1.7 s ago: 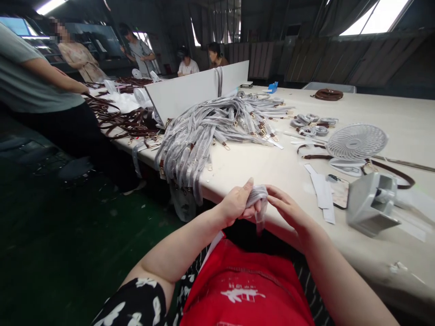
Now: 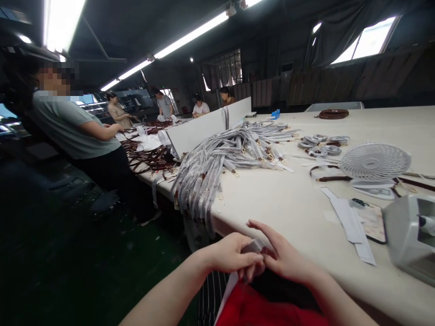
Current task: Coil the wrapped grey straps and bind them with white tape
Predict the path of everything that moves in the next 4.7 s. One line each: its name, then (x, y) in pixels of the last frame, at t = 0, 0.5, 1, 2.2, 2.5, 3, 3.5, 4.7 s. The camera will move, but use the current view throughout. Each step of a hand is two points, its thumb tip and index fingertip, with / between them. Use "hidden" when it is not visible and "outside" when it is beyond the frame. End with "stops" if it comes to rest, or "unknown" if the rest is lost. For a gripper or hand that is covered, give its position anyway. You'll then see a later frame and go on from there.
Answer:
wrapped grey strap with gold clasps: (253, 248) (253, 234) (253, 235) (253, 227) (264, 238) (260, 231) (277, 239) (281, 242)
left hand: (265, 259)/(262, 270) (252, 233)/(253, 246) (246, 203)/(254, 202) (250, 213)/(256, 226) (255, 226)/(258, 230) (254, 215)/(262, 244) (270, 247)/(263, 258) (273, 250)/(262, 263)
right hand: (263, 255)/(250, 228) (259, 262)/(259, 222) (246, 246)/(250, 258) (246, 260)/(245, 268) (276, 263)/(265, 273) (253, 254)/(251, 258) (289, 229)/(288, 248) (292, 241)/(294, 255)

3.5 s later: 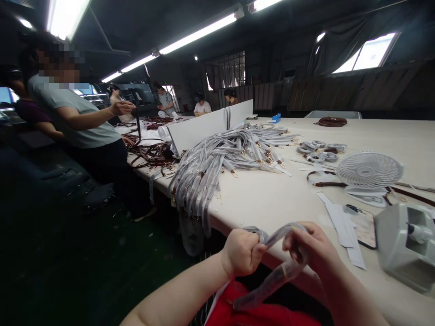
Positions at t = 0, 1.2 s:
right hand: (286, 228)/(284, 248) (288, 241)/(289, 255)

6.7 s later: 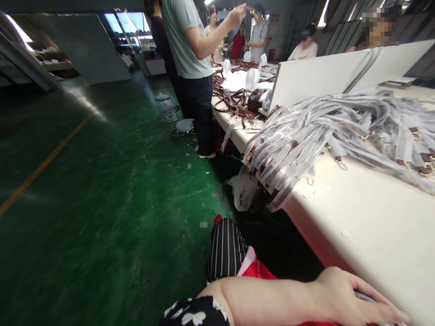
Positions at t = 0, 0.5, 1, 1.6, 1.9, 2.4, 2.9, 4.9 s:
wrapped grey strap with gold clasps: (367, 298) (366, 323) outside outside outside outside hidden outside
left hand: outside/(396, 311) outside/(401, 319) outside outside outside outside unknown

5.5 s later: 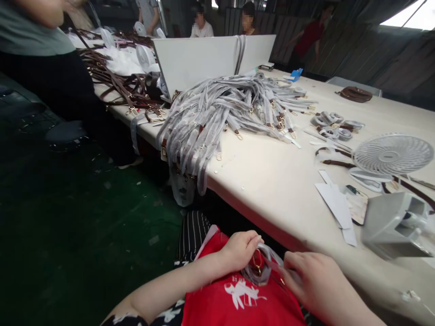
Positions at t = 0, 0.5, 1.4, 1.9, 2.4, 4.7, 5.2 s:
wrapped grey strap with gold clasps: (258, 265) (260, 268) (269, 273) (279, 267) (271, 268) hidden hidden
white paper strip: (271, 256) (270, 253) (274, 245) (278, 243) (275, 250) hidden hidden
left hand: (260, 238)/(264, 248) (263, 242)/(267, 252) (280, 252)/(267, 260) unknown
right hand: (283, 266)/(292, 280) (278, 252)/(281, 257) (275, 242)/(272, 249) (277, 251)/(277, 251) (274, 257)/(277, 254) outside outside/(421, 251)

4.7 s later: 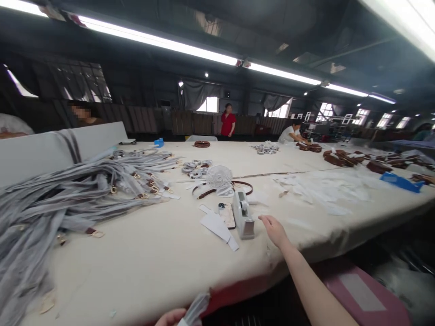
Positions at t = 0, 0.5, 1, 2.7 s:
right hand: (262, 215)/(259, 219) (250, 218)/(251, 225) (233, 252)/(236, 262) (189, 308)/(193, 325)

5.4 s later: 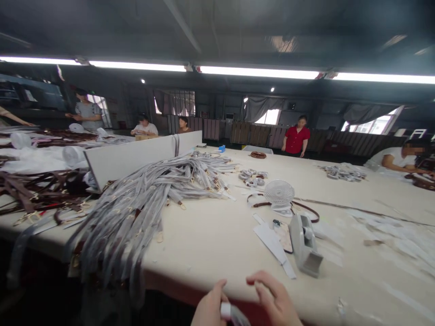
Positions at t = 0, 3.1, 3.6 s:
wrapped grey strap with gold clasps: hidden (160, 238) (214, 250)

